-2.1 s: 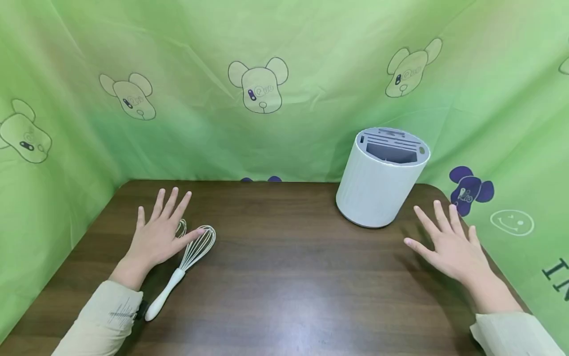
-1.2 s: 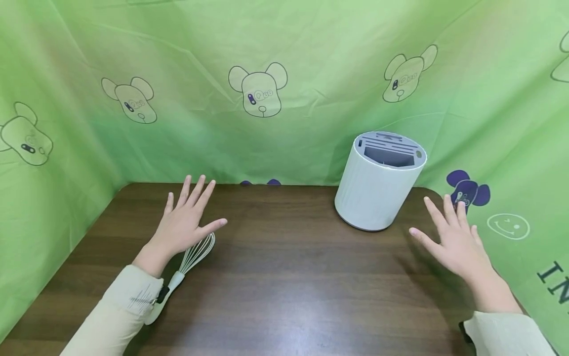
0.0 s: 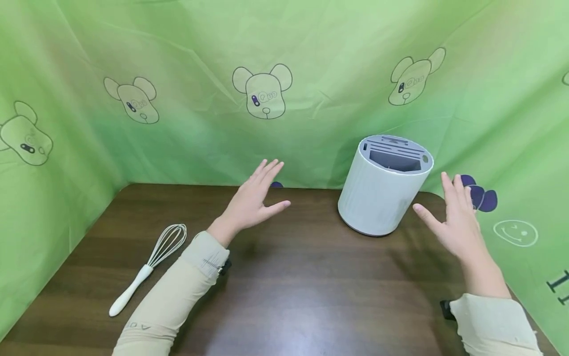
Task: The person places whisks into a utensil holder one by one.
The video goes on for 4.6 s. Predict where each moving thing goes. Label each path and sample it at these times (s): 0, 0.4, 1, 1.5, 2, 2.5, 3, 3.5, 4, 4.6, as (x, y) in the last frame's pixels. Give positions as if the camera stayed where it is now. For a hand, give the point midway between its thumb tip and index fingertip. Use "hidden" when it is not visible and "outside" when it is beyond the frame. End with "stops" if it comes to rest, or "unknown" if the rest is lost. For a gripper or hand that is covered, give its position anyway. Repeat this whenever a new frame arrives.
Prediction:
white cylindrical utensil holder with gray slotted top: (383, 187) (383, 187) (383, 187) (383, 187) (384, 186) (385, 187) (384, 187) (380, 190) (377, 193) (369, 196)
left hand: (302, 182) (332, 176) (362, 162) (372, 159) (381, 160) (383, 164) (384, 165) (380, 168) (376, 171) (367, 176)
right hand: (448, 189) (442, 181) (439, 172) (438, 167) (432, 166) (429, 173) (428, 174) (423, 178) (419, 181) (410, 185)

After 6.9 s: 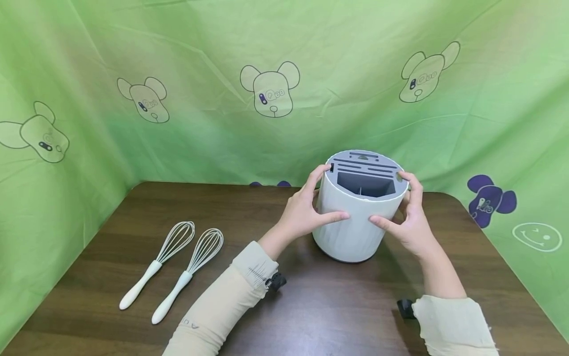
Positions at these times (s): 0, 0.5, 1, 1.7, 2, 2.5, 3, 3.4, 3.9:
white cylindrical utensil holder with gray slotted top: (358, 207) (353, 210) (349, 213) (341, 218) (338, 221) (331, 227) (324, 233) (319, 239) (312, 248)
left hand: (354, 189) (348, 193) (342, 197) (334, 205) (329, 210) (322, 217) (315, 226) (309, 233) (301, 245)
right hand: (401, 196) (396, 199) (391, 203) (383, 209) (379, 212) (373, 218) (367, 226) (362, 233) (356, 244)

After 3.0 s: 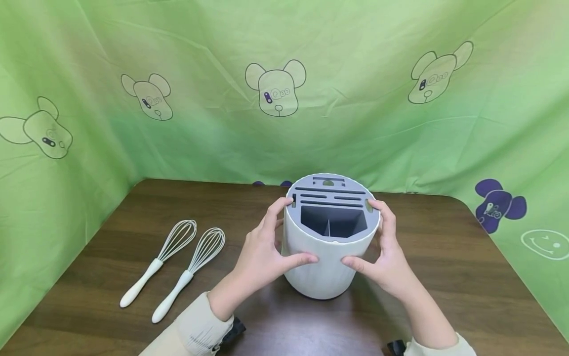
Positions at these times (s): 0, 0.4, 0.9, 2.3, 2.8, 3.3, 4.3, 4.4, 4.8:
white cylindrical utensil holder with gray slotted top: (328, 236) (322, 243) (316, 252) (311, 270) stops
left hand: (319, 229) (312, 236) (304, 248) (295, 270) (291, 269) (290, 263) (276, 252) (273, 252) (261, 249)
right hand: (372, 231) (367, 237) (361, 249) (356, 271) (359, 267) (355, 265) stops

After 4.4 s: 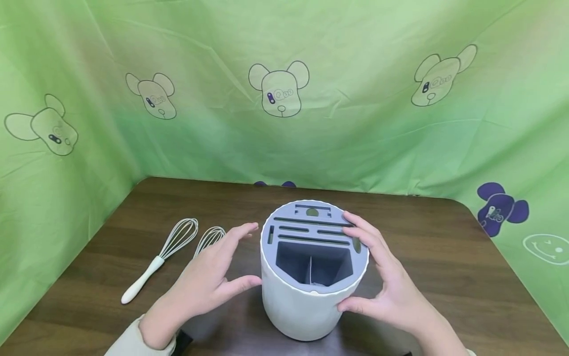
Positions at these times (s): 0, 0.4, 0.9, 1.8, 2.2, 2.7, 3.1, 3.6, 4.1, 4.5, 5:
left hand: (274, 252) (263, 248) (248, 248) (219, 252) (214, 255) (212, 261) (210, 265) (207, 272) (209, 280) stops

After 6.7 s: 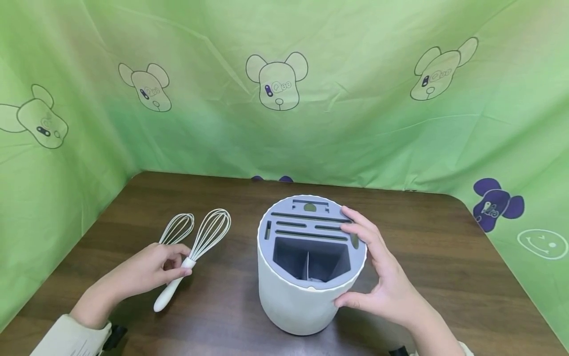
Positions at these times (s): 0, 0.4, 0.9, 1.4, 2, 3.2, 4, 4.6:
white whisk: (188, 264) (191, 258) (199, 253) (207, 244) (222, 247) (249, 249) (304, 220) (326, 222)
left hand: (208, 266) (211, 261) (219, 256) (224, 249) (241, 252) (269, 252) (326, 224) (345, 227)

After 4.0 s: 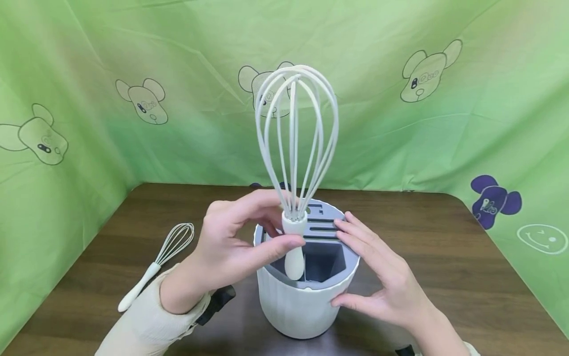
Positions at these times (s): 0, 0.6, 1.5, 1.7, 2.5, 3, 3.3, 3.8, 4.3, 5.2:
white whisk: (294, 222) (318, 223) (334, 252) (333, 260) (331, 265) stops
left hand: (316, 225) (337, 227) (353, 257) (350, 265) (354, 257) (354, 251) (345, 254) (321, 242) unknown

